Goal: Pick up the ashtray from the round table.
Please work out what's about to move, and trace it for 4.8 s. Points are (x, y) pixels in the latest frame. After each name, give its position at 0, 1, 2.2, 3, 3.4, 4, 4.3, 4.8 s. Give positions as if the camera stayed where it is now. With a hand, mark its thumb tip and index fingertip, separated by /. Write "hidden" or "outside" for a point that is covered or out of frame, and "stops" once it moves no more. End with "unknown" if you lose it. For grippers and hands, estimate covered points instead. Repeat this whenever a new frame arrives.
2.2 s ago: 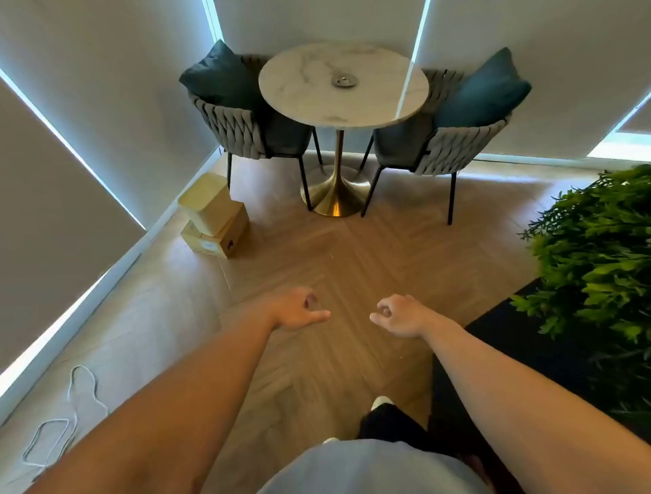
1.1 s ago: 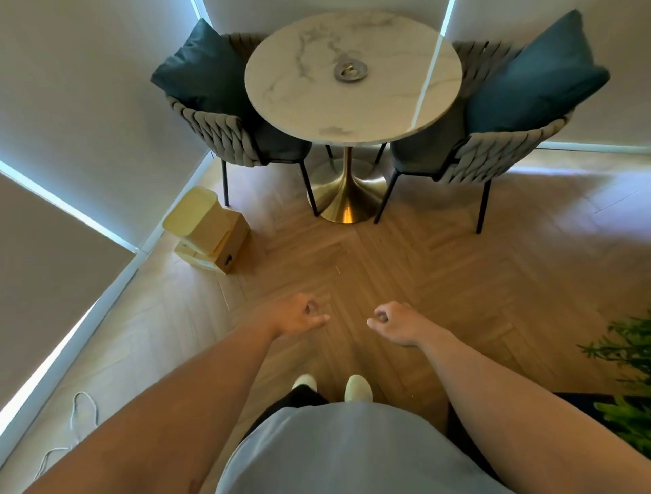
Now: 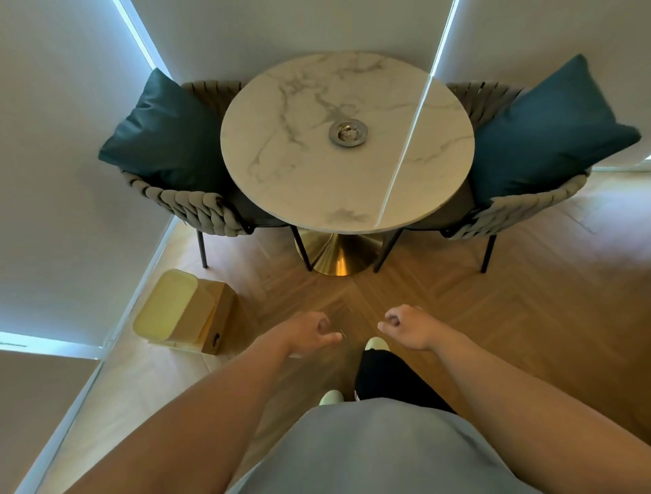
round metal ashtray: (348, 132) (348, 132) (348, 132) (349, 131) (350, 131) (345, 138) (341, 146) (332, 163)
left hand: (340, 336)/(329, 324) (368, 213)/(355, 218) (328, 148)/(322, 145) (340, 146)/(332, 124) (345, 143)/(333, 126) (339, 150)/(329, 134) (335, 157)/(325, 140) (326, 175)/(319, 154)
right hand: (379, 323)/(385, 312) (389, 214)/(393, 218) (360, 148)/(368, 149) (361, 144)/(364, 124) (357, 145)/(363, 121) (352, 154)/(357, 128) (351, 162)/(356, 130) (340, 183)/(346, 153)

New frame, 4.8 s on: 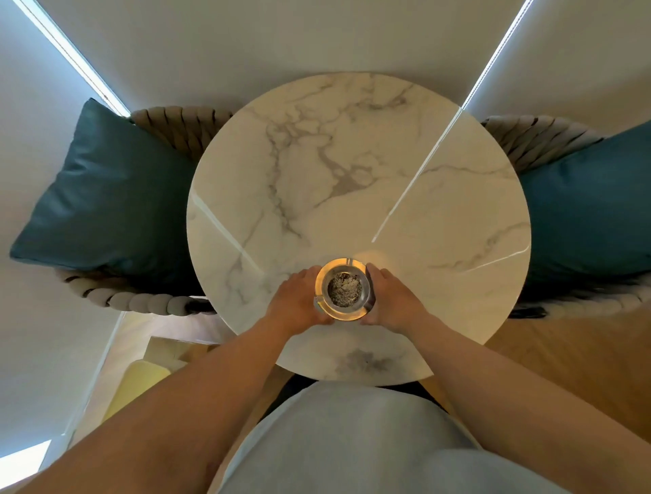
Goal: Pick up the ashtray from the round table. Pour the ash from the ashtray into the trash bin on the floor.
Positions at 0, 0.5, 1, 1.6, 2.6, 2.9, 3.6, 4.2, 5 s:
round metal ashtray: (344, 289) (344, 314) (351, 380) (272, 438) outside (53, 489) (101, 427) (125, 414) (137, 398)
left hand: (337, 320)/(326, 274) (336, 349)/(327, 296) (356, 425)/(334, 371) (290, 488)/(247, 441) outside outside (109, 446)/(71, 441) (137, 431)/(102, 426) (138, 445)/(77, 441)
right hand: (356, 326)/(364, 270) (351, 351)/(362, 291) (371, 420)/(366, 352) (306, 465)/(272, 387) outside/(45, 472) outside/(47, 454) (129, 428)/(92, 404) (138, 403)/(114, 393) (149, 390)/(146, 385)

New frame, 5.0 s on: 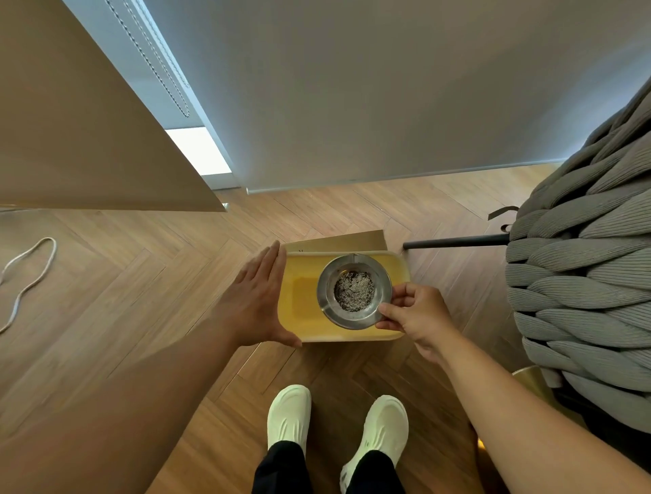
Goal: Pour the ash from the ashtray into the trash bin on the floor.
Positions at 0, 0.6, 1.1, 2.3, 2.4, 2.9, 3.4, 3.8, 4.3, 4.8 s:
round metal ashtray: (354, 291) (343, 287) (346, 292) (355, 292) (360, 288) (355, 288) (345, 295) (342, 296) (340, 298) (349, 297)
left hand: (307, 346)/(282, 244) (306, 351)/(286, 249) (306, 351)/(285, 250) (316, 336)/(293, 247) (319, 331)/(297, 247) (331, 325)/(321, 256) (332, 330)/(321, 265) (332, 332)/(319, 266) (333, 334)/(318, 269) (341, 344)/(322, 261)
right hand: (378, 310)/(382, 300) (377, 302)/(372, 301) (376, 309)/(373, 302) (387, 309)/(381, 303) (385, 305)/(381, 300) (378, 305)/(384, 296) (366, 313)/(376, 267) (360, 326)/(363, 277) (360, 324)/(370, 263) (368, 333)/(381, 265)

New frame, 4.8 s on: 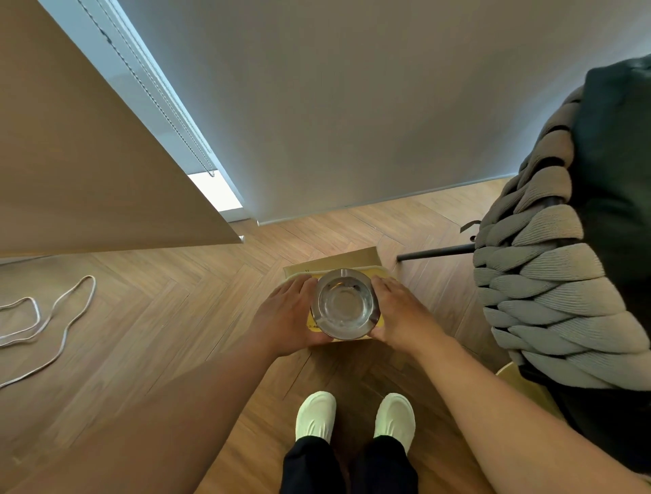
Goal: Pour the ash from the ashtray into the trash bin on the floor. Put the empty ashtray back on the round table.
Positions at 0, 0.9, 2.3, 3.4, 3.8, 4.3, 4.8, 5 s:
round metal ashtray: (345, 304) (373, 413) hidden hidden hidden outside outside outside
left hand: (340, 339)/(323, 278) outside/(310, 345) unknown
right hand: (362, 331)/(368, 277) (397, 488)/(428, 338) unknown

